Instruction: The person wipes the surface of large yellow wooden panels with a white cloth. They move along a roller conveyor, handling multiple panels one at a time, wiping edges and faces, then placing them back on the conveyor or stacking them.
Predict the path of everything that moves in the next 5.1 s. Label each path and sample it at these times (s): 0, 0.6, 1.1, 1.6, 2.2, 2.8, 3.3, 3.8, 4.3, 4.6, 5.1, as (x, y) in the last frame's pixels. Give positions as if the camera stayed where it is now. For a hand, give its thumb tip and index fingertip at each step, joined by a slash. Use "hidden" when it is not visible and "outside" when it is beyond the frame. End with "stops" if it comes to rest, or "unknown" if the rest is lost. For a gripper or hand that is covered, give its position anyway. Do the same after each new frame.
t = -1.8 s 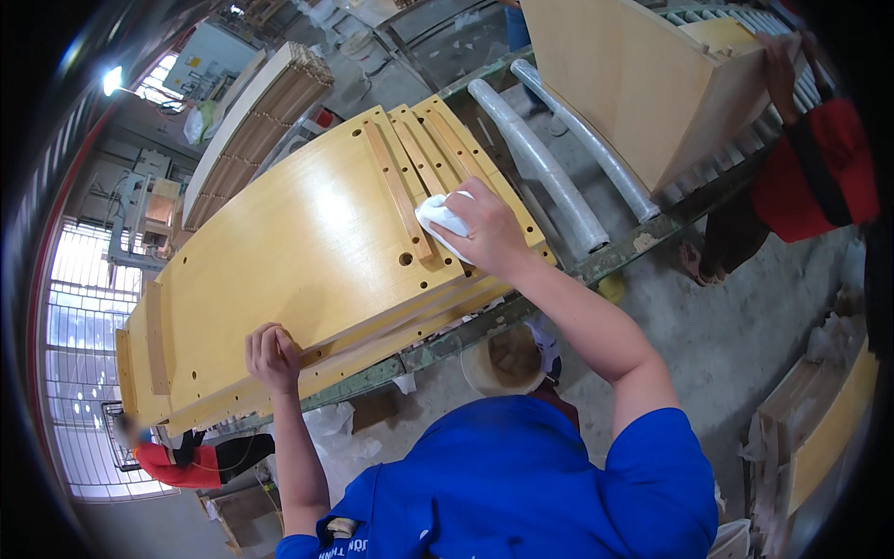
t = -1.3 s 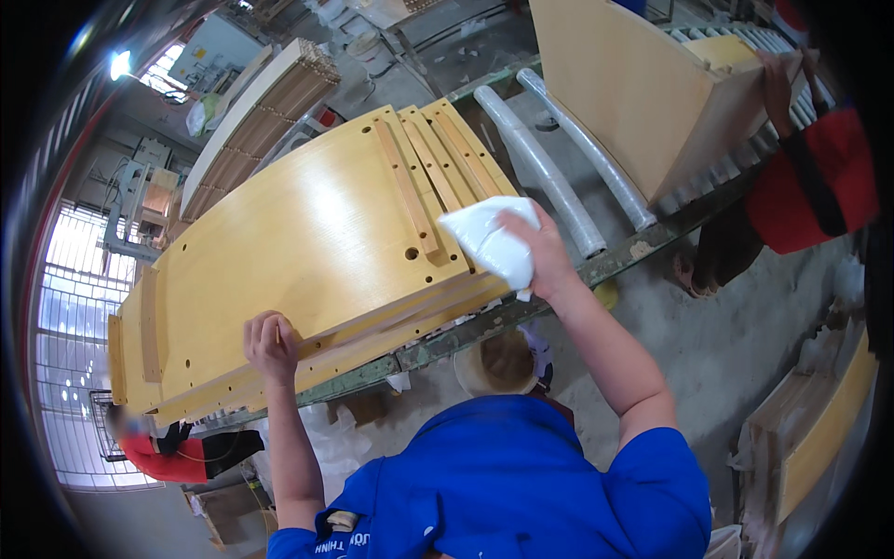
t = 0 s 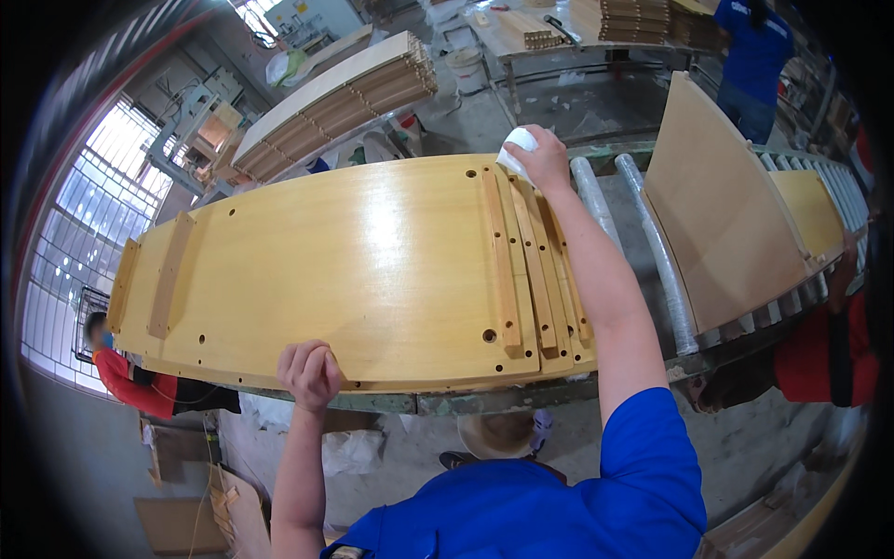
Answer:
white plastic glue bag: (518, 151) (532, 199) (541, 231) (552, 289) (557, 352) (389, 377) (200, 236) (191, 218) (164, 291) (158, 342) (176, 299)
left hand: (327, 353)/(326, 353) (327, 347)/(327, 351) (328, 346)/(328, 350) (328, 344)/(328, 349) (333, 351)/(333, 357) (334, 488)/(332, 486) (306, 480)/(308, 479) (294, 455)/(296, 454) (276, 449)/(279, 448) (274, 458)/(277, 456) unknown
right hand: (507, 145)/(521, 129) (521, 196)/(534, 175) (530, 227)/(545, 202) (543, 287)/(557, 259) (553, 356)/(566, 329) (391, 361)/(368, 332) (187, 233)/(198, 215) (182, 218)/(187, 198) (160, 292)/(160, 279) (155, 342)/(153, 333) (162, 290)/(170, 279)

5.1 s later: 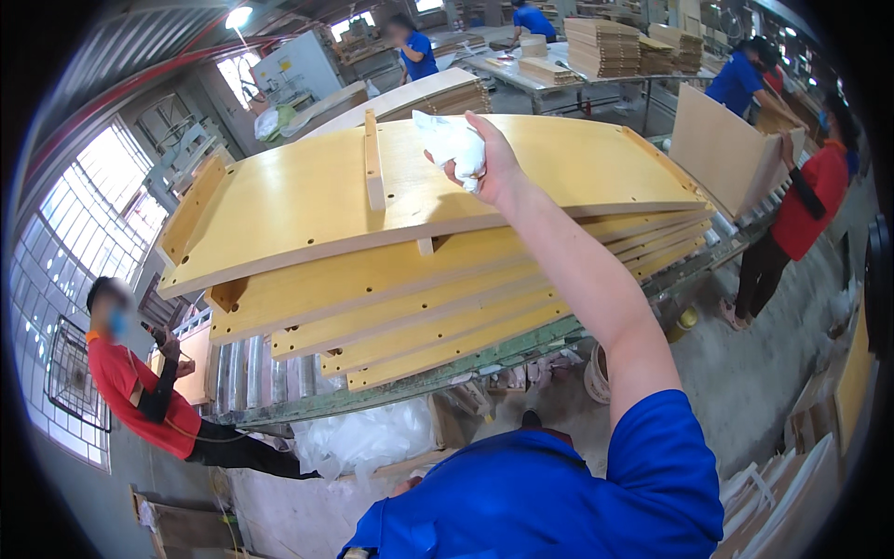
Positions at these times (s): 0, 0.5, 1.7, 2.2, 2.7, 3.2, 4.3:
white plastic glue bag: (451, 144) (414, 108) (412, 128) (431, 161) (433, 175) (396, 90) (171, 193)
right hand: (468, 112)/(442, 123) (404, 96)/(415, 86) (397, 122)/(404, 113) (415, 153)/(421, 149) (429, 162)/(429, 155) (393, 58)/(368, 83) (154, 204)/(165, 192)

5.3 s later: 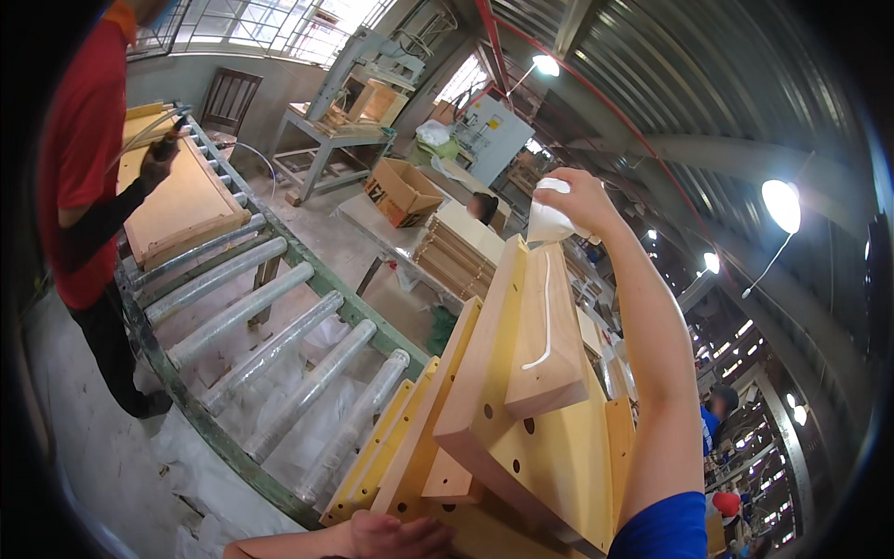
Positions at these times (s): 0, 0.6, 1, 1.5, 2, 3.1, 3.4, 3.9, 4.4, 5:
white plastic glue bag: (552, 212) (552, 216) (558, 234) (564, 243) (577, 271) (620, 403) (630, 424) (650, 458) (662, 512) (658, 529)
left hand: (434, 556)/(444, 552) (434, 558)/(448, 551) (435, 554)/(443, 543) (436, 545)/(444, 538) (432, 540)/(445, 537) (436, 539)/(440, 535) (434, 540)/(439, 534) (428, 540)/(434, 531) (424, 540)/(422, 524) (413, 534)/(412, 515)
right hand: (542, 195)/(551, 184) (540, 197)/(550, 191) (548, 209)/(554, 204) (549, 217)/(556, 209) (568, 237)/(565, 226) (625, 387)/(605, 336) (633, 416)/(613, 364) (655, 450)/(643, 409) (664, 506)/(664, 481) (666, 523)/(660, 502)

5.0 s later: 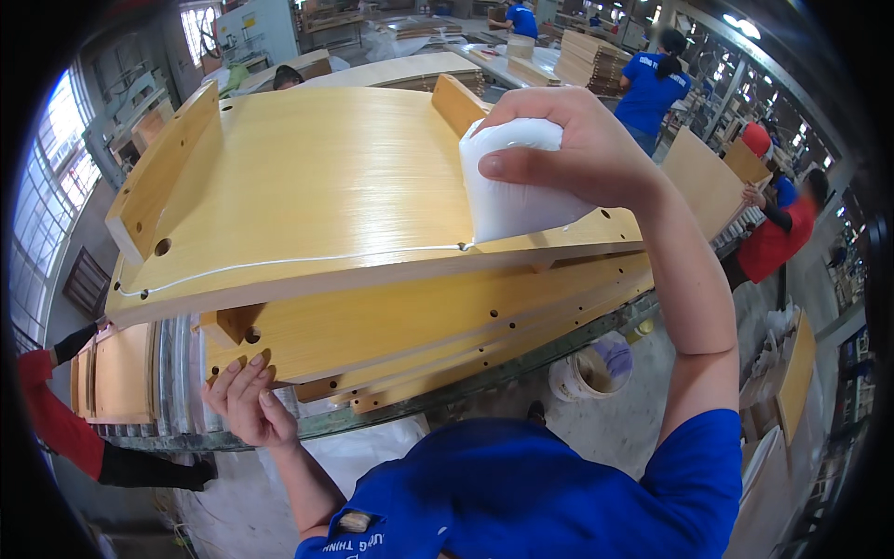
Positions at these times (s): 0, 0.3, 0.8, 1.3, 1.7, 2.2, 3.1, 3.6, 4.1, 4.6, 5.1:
white plastic glue bag: (520, 182) (588, 188) (647, 204) (658, 210) (673, 211) (694, 218) (705, 221) (715, 226) (712, 230) (695, 288) (662, 382)
left hand: (264, 388)/(266, 371) (257, 391)/(262, 374) (241, 387)/(246, 367) (253, 383)/(247, 358) (332, 371)/(322, 348) (421, 326)/(413, 306) (440, 309)/(426, 299) (433, 313)/(414, 300) (439, 315)/(418, 300) (424, 296)/(399, 289) (556, 370)/(544, 355)
right hand: (496, 168)/(494, 145) (570, 173)/(565, 153) (641, 184)/(638, 180) (652, 192)/(648, 187) (669, 194)/(664, 191) (691, 203)/(688, 204) (703, 208)/(700, 209) (713, 213)/(713, 214) (712, 216)/(711, 219) (706, 283)/(697, 273) (669, 365)/(657, 363)

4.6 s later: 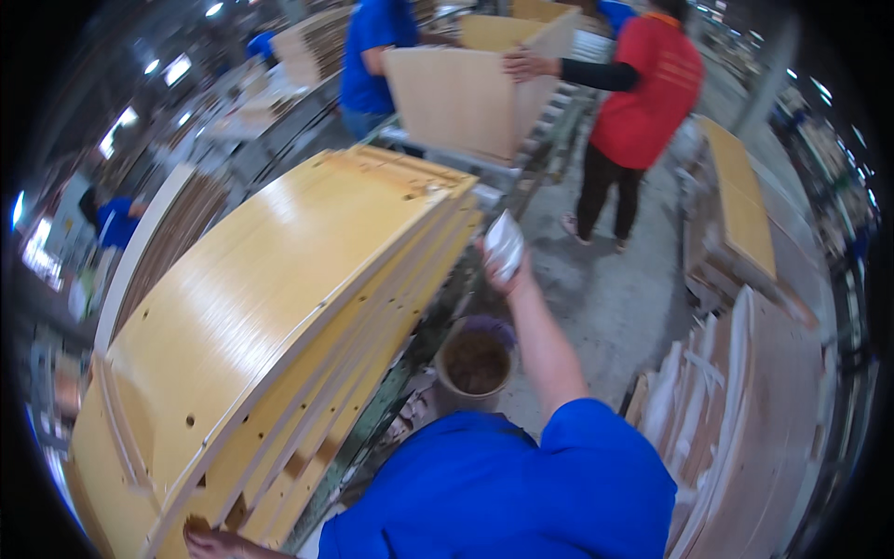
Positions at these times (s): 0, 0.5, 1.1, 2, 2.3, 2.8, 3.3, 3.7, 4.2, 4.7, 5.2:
white plastic glue bag: (503, 246) (498, 414) (534, 413) (658, 274) (707, 258) (768, 337) stops
left hand: (183, 527)/(178, 522) (327, 495)/(308, 489) (538, 446)/(508, 427) (530, 356)/(520, 365) (561, 216)/(551, 221) (645, 264)/(637, 264) (654, 281)/(647, 279) (668, 286)/(658, 284) (660, 281)/(650, 281) (669, 286)/(662, 286) (665, 281)/(658, 281)
right hand: (517, 226)/(494, 224) (502, 383)/(473, 401) (527, 381)/(504, 408) (659, 261)/(645, 259) (713, 253)/(701, 242) (777, 338)/(772, 323) stops

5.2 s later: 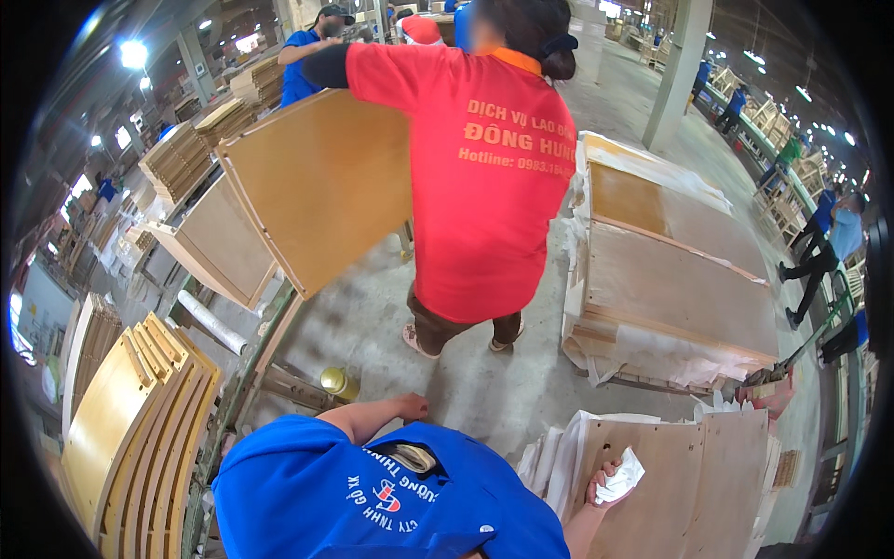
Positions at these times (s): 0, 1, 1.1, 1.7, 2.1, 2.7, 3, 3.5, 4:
white plastic glue bag: (620, 477) (561, 316) (560, 294) (598, 232) (583, 177) (603, 160) (611, 156) (608, 149) (603, 150)
thin white foam wrapping sheet: (661, 168) (661, 168) (661, 168) (661, 168) (661, 168) (661, 168) (661, 168) (638, 162) (635, 113)
left hand: (430, 416)/(429, 413) (467, 323)/(461, 324) (495, 298)/(491, 298) (597, 231)/(597, 232) (585, 174)/(584, 178) (584, 151)/(582, 153) (585, 159)/(588, 157) (598, 158)/(596, 158) (622, 112)/(621, 111)
right hand: (642, 471)/(631, 446) (576, 307)/(561, 296) (575, 289)/(561, 278) (609, 236)/(599, 225) (596, 176)/(588, 178) (601, 157)/(601, 162) (607, 152)/(610, 159) (606, 144)/(609, 152) (599, 147)/(604, 152)

